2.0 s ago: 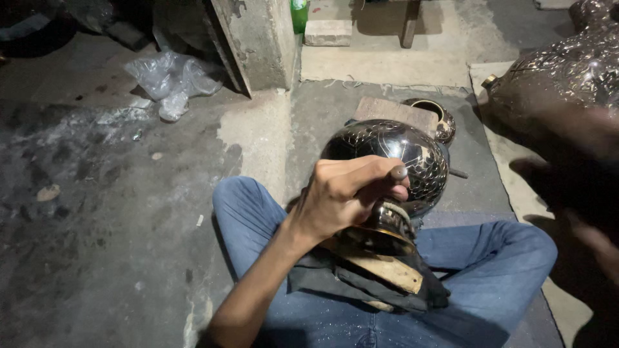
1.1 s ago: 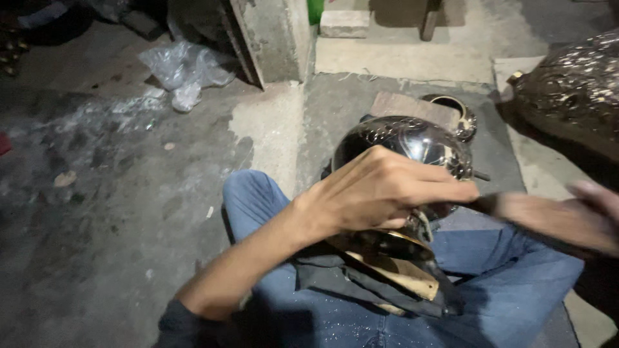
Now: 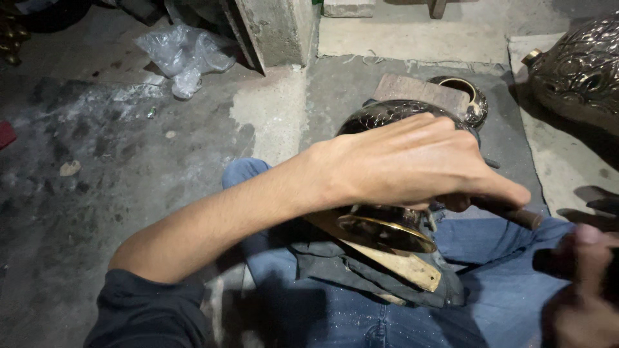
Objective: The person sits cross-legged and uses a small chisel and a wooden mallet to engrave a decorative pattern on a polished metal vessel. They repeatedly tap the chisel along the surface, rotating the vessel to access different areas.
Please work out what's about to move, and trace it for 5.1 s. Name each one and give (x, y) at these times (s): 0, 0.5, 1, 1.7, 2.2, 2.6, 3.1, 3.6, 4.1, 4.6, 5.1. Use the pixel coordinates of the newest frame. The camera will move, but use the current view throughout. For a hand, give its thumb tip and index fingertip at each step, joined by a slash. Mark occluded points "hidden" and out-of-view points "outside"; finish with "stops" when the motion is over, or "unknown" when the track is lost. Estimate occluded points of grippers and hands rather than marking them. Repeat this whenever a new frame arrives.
small metal chisel: (508, 213) (493, 199) (492, 197) (473, 177) (460, 163) (504, 195) (494, 204) (491, 188) (457, 165) (423, 165) (388, 164)
flat wooden mallet: (575, 263) (600, 253) (579, 200) (520, 175) outside (613, 226) outside (614, 227) (564, 160) (425, 154) (443, 121)
round black engraved vessel with flared foot: (406, 164) (407, 163) (406, 161) (405, 161) (405, 163) (405, 164) (403, 162) (402, 161) (403, 161) (407, 180) (414, 172)
left hand: (468, 179)/(539, 192) (453, 171)/(515, 187) (450, 164)/(502, 180) (408, 187)/(426, 180) (438, 170)/(467, 156) (424, 183)/(510, 173) (442, 169)/(504, 183) (412, 182)/(492, 169) (405, 168)/(430, 164) (395, 174)/(404, 162) (408, 169)/(412, 162)
right hand: (577, 247)/(574, 241) (554, 231)/(581, 219) (556, 225)/(579, 198) (559, 208)/(575, 163) (565, 229)/(585, 187) (553, 222)/(577, 210) (557, 220)/(580, 208) (566, 198)/(577, 188) (556, 176)/(573, 137) (521, 149)/(444, 107) (516, 128)/(495, 69)

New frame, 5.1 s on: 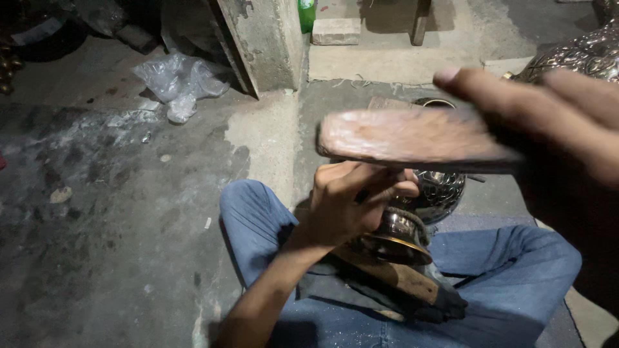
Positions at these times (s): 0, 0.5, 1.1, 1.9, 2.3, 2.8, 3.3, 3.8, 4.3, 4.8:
small metal chisel: (382, 182) (402, 175) (439, 185) (401, 154) (448, 152) (448, 150) (414, 165) (377, 181) (443, 153) (445, 154)
flat wooden mallet: (430, 140) (427, 122) (589, 159) (547, 252) (559, 208) (603, 118) (443, 119) (421, 148) (588, 84) (563, 110)
round black engraved vessel with flared foot: (406, 189) (407, 188) (395, 178) (404, 183) (402, 183) (402, 182) (401, 180) (407, 188) (403, 181) (404, 180)
left hand: (401, 186)/(404, 179) (395, 190)/(415, 164) (395, 187)/(429, 182) (411, 171)/(425, 151) (413, 165)/(457, 144) (416, 186)/(447, 146) (402, 177)/(430, 156) (389, 180)/(408, 172) (419, 167)/(441, 152) (431, 173)/(447, 150)
right hand: (496, 145)/(472, 94) (482, 109)/(456, 116) (531, 179)/(530, 124) (505, 251)/(529, 243) (509, 247)/(520, 249) (510, 153)/(517, 124) (521, 131)/(504, 90) (503, 141)/(491, 102) (503, 149)/(500, 111) (512, 164)/(520, 127)

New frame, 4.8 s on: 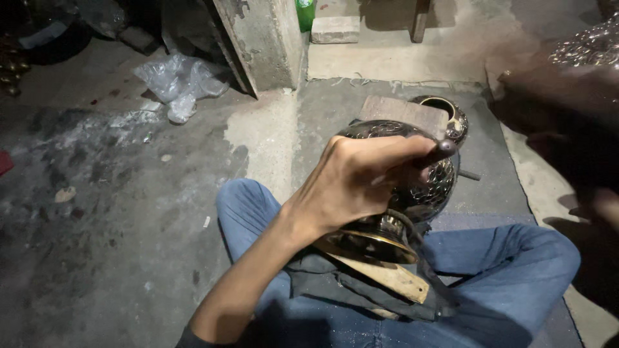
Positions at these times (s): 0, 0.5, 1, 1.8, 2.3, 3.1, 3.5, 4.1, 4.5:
small metal chisel: (435, 153) (465, 174) (477, 207) (450, 156) (455, 171) hidden hidden hidden (391, 186)
flat wooden mallet: (556, 106) (582, 194) (573, 256) (596, 200) (576, 125) (460, 147) (399, 178) (390, 186) (481, 168)
left hand: (421, 172)/(437, 149) (397, 167)/(460, 153) (423, 184)/(501, 186) (416, 170)/(447, 144) (421, 184)/(449, 166) (406, 188)/(425, 173) (373, 212)/(389, 192) (377, 210)/(386, 193) (393, 200)/(397, 177)
right hand: (505, 162)/(513, 124) (518, 208)/(545, 182) (514, 222)/(554, 209) (528, 203)/(548, 187) (519, 182)/(528, 156) (522, 181)/(511, 149) (511, 199)/(492, 129) (517, 173)/(406, 174) (498, 204)/(506, 122)

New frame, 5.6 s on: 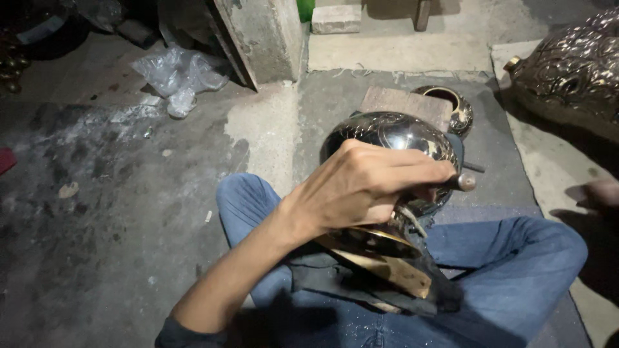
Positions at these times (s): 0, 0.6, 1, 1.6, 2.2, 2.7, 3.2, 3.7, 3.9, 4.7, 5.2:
small metal chisel: (457, 183) (481, 207) (470, 194) (453, 193) (419, 185) (391, 179) (435, 177) (447, 186) (457, 189) (472, 224) (436, 186)
flat wooden mallet: hidden (531, 208) (592, 241) (617, 201) (419, 201) (493, 179) (588, 119) (488, 168) (592, 148) (583, 265) (545, 197)
left hand: (409, 181)/(447, 175) (422, 171)/(487, 186) (406, 173)/(471, 172) (420, 189)/(440, 183) (373, 202)/(393, 187) (397, 190)/(408, 178) (397, 185)/(433, 166) (420, 184)/(440, 181) (412, 193)/(442, 183) (431, 195)/(480, 208) (404, 185)/(445, 176)
right hand: (531, 231)/(584, 178) (523, 231)/(579, 180) (537, 229)/(598, 174) (560, 213)/(536, 150) (540, 200)/(456, 168) (534, 202)/(482, 149) (539, 202)/(526, 144) (548, 208)/(542, 150) (554, 212)/(548, 155) (494, 253)/(532, 201) (492, 239)/(524, 207)

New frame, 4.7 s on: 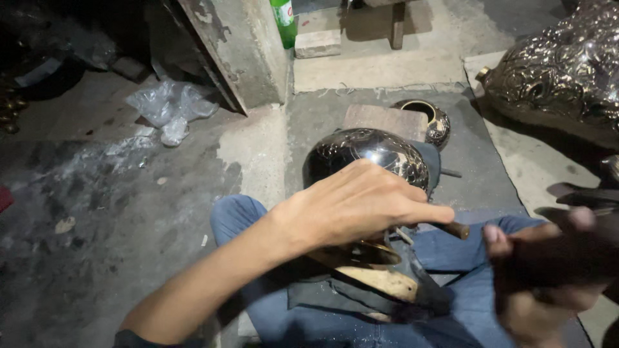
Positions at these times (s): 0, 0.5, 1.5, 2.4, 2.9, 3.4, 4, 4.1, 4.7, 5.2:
small metal chisel: (451, 228) (414, 194) hidden (430, 201) (454, 217) (442, 211) (433, 210) (432, 210) (446, 218) (457, 220)
flat wooden mallet: (561, 259) (521, 197) (438, 197) (572, 147) (582, 244) (562, 227) (482, 216) (590, 214) (590, 260) (571, 218)
left hand: (411, 203)/(456, 212) (385, 196)/(421, 185) (375, 219)/(401, 195) (382, 205)/(419, 193) (403, 198)/(449, 202) (389, 200)/(437, 201) (387, 211)/(414, 206) (388, 211)/(417, 202) (400, 202)/(437, 209) (409, 200)/(450, 204)
right hand: (479, 255)/(507, 202) (477, 242)/(503, 208) (519, 215)/(476, 154) (539, 231)/(527, 179) (543, 257)/(537, 194) (537, 269)/(554, 194) (532, 249)/(544, 194) (533, 247)/(547, 195) (529, 232)/(547, 207) (536, 253)/(556, 201)

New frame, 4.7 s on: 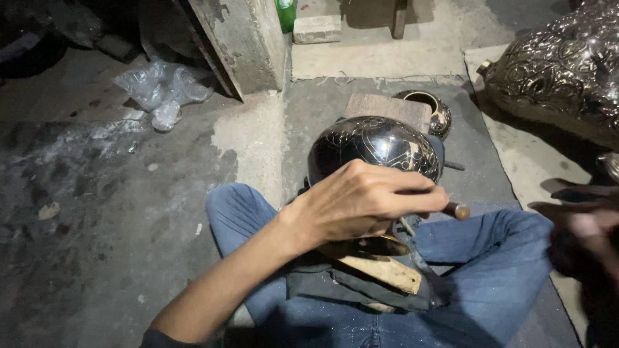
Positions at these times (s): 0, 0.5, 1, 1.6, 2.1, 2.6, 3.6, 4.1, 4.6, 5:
small metal chisel: (453, 210) (463, 212) (429, 175) (388, 131) (401, 146) (434, 155) (443, 199) (368, 155) (425, 162) (413, 163)
flat wooden mallet: (585, 253) (569, 212) (538, 232) (557, 203) (496, 128) (570, 166) (566, 223) (553, 266) (541, 194) (571, 94)
left hand: (405, 193)/(443, 201) (415, 191)/(457, 196) (398, 164)/(423, 166) (391, 152)/(398, 124) (387, 164)/(416, 133) (397, 169)/(426, 145) (404, 182)/(445, 185) (379, 168)/(397, 157) (383, 175)/(420, 155) (399, 183)/(415, 152)
right hand: (527, 226)/(546, 201) (532, 246)/(556, 196) (519, 260)/(554, 221) (496, 227)/(524, 217) (490, 160)/(509, 132) (494, 189)/(512, 158) (503, 221)/(530, 191) (497, 255)/(525, 250) (501, 242)/(521, 232) (500, 167)/(519, 135)

